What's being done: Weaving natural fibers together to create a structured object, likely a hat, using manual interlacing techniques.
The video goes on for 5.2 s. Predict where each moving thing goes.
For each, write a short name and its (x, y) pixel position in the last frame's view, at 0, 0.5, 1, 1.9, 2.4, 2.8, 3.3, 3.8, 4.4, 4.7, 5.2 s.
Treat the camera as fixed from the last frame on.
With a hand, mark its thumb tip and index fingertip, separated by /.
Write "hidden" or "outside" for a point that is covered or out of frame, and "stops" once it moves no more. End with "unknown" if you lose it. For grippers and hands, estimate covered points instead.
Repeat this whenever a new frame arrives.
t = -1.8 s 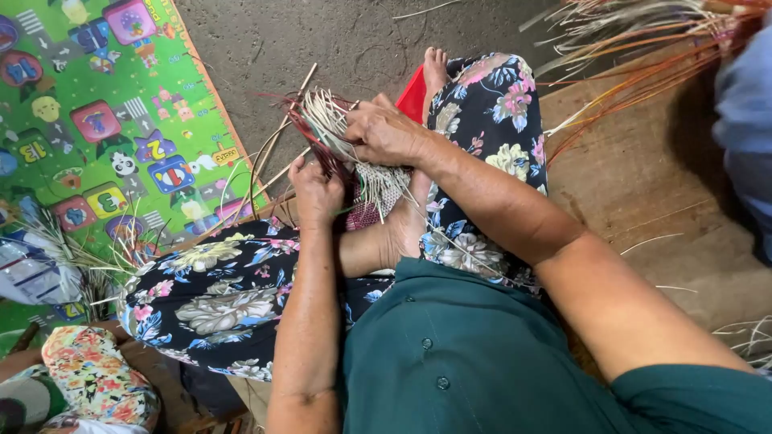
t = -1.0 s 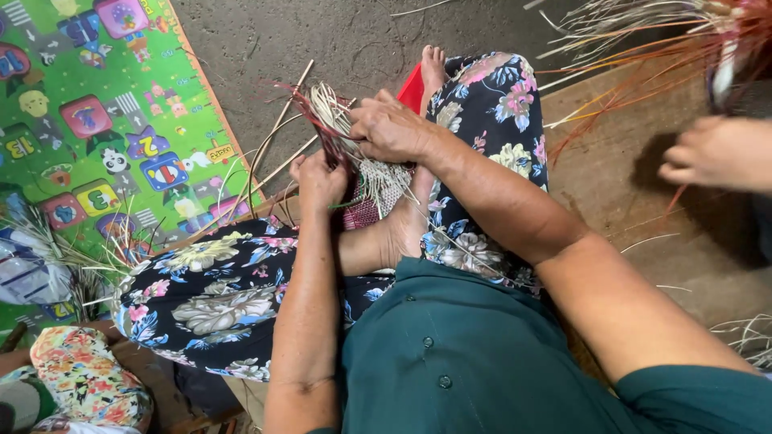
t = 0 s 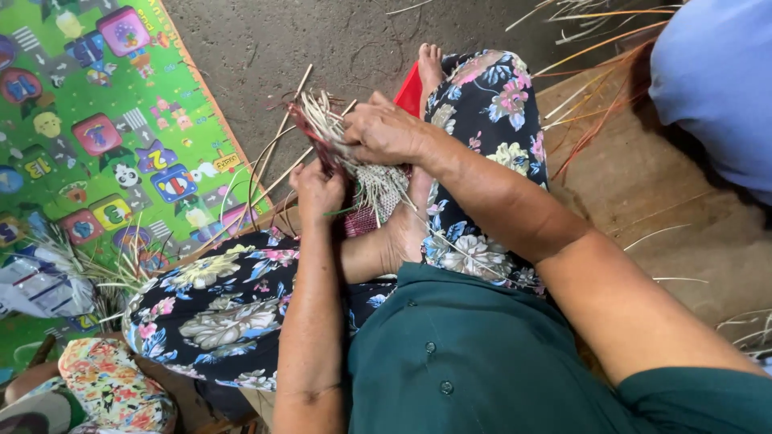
left hand: (342, 167)/(341, 173) (341, 169)/(337, 173) (339, 169)/(338, 172) (342, 166)/(339, 171) (338, 168)/(339, 171) (346, 168)/(340, 171) (337, 167)/(334, 168) (345, 160)/(342, 164) (340, 164)/(338, 168) (344, 162)/(337, 163) (334, 163)/(328, 157)
right hand: (356, 157)/(360, 151) (351, 161)/(352, 152) (354, 163)/(360, 156) (353, 155)/(353, 149) (358, 160)/(354, 152) (350, 146)/(359, 145) (356, 147)/(358, 143) (358, 151)/(360, 146) (368, 161)/(368, 158) (347, 139)/(350, 138) (356, 151)/(351, 143)

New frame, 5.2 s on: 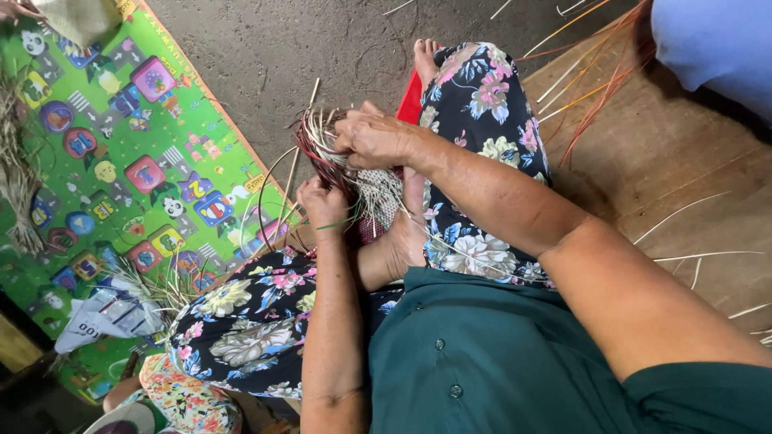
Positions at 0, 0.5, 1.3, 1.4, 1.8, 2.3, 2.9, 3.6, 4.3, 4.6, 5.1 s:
right hand: (352, 165)/(347, 158) (344, 158)/(346, 155) (354, 161)/(346, 153) (353, 161)/(348, 153) (356, 168)/(349, 159) (336, 153)/(332, 146) (353, 147)/(343, 150) (357, 151)/(339, 148) (353, 161)/(337, 157) (353, 160)/(348, 152) (342, 150)/(337, 145)

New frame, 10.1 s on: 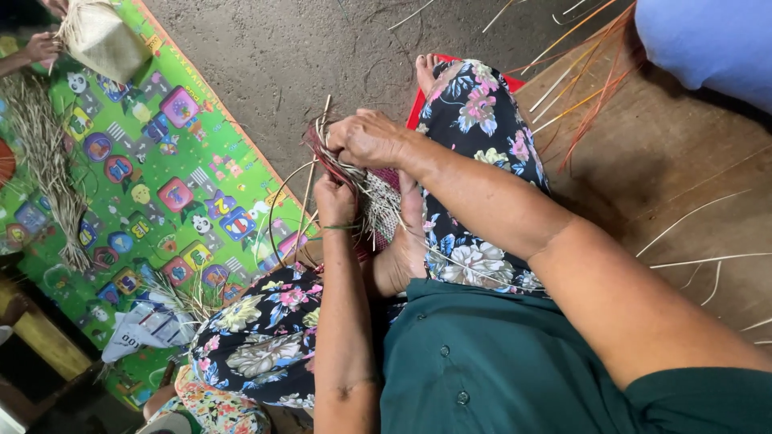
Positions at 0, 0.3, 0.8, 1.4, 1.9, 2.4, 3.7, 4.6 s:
maroon and cream woven piece with loose fiber ends: (370, 193) (372, 192) (369, 194) (369, 193) (371, 191) (369, 190) (374, 203) (357, 212)
left hand: (352, 174)/(349, 171) (344, 181)/(347, 182) (348, 173)/(348, 172) (343, 173)/(348, 173) (347, 165)/(347, 171) (348, 161)/(339, 160) (352, 139)/(329, 127) (278, 139)/(228, 128)
right hand: (342, 154)/(337, 155) (352, 157)/(346, 158) (348, 155)/(346, 157) (347, 162)/(341, 162) (333, 143)/(331, 146) (345, 173)/(361, 161) (339, 184)/(322, 166) (407, 216)/(361, 210)

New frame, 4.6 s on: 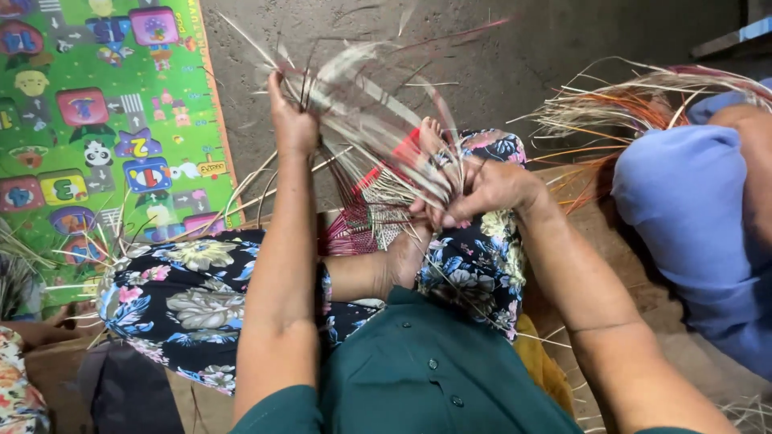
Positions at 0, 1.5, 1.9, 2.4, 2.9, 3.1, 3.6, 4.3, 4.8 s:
maroon and cream woven piece with loose fiber ends: (380, 205) (396, 205) (393, 205) (386, 207) (382, 209) (382, 208) (377, 207) (377, 207) (386, 205)
left hand: (319, 108)/(281, 67) (433, 199)/(431, 161) (444, 216)/(437, 182) (431, 230)/(430, 194) (437, 237)/(435, 199) (438, 242)/(439, 207) (349, 208)/(335, 199) (352, 205)/(339, 207) (365, 190)/(353, 196)
right hand: (456, 222)/(423, 198) (579, 371)/(544, 371) (545, 248)/(530, 250) (400, 189)/(398, 184) (402, 190)/(392, 182) (397, 184)/(379, 160) (384, 182)/(370, 152) (389, 177)/(384, 166) (392, 177)/(388, 167)

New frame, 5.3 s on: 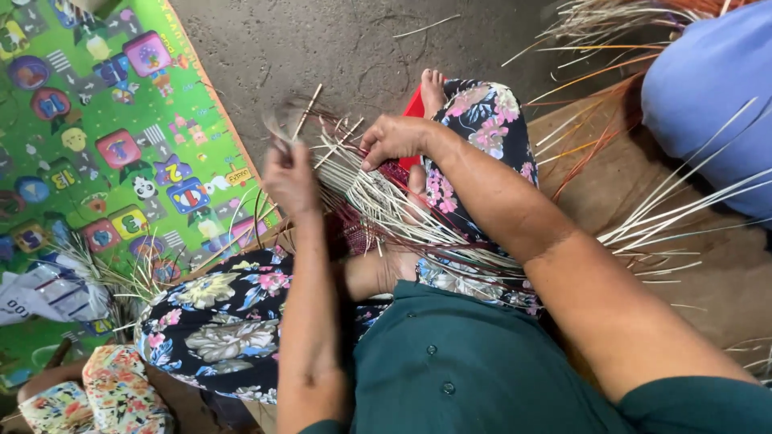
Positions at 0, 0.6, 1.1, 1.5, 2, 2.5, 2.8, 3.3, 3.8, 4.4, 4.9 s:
maroon and cream woven piece with loose fiber ends: (374, 197) (366, 196) (369, 194) (367, 191) (369, 190) (367, 193) (368, 194) (367, 195) (356, 192) (358, 196) (365, 191)
left hand: (301, 142)/(298, 156) (165, 128)/(124, 113) (351, 161)/(351, 166) (326, 145)/(326, 145) (194, 62)/(167, 49) (358, 145)/(363, 131) (349, 144)/(345, 142) (344, 142)/(341, 147) (401, 191)/(403, 171) (394, 198)/(396, 169) (360, 159)/(355, 156)
right hand: (365, 169)/(361, 159) (369, 162)/(360, 162) (364, 162)/(359, 160) (366, 160)/(353, 151) (370, 144)/(360, 145) (366, 149)/(368, 151) (365, 149)/(370, 154) (352, 143)/(344, 139) (366, 90)/(364, 90) (392, 95)/(402, 96) (348, 145)/(355, 150)

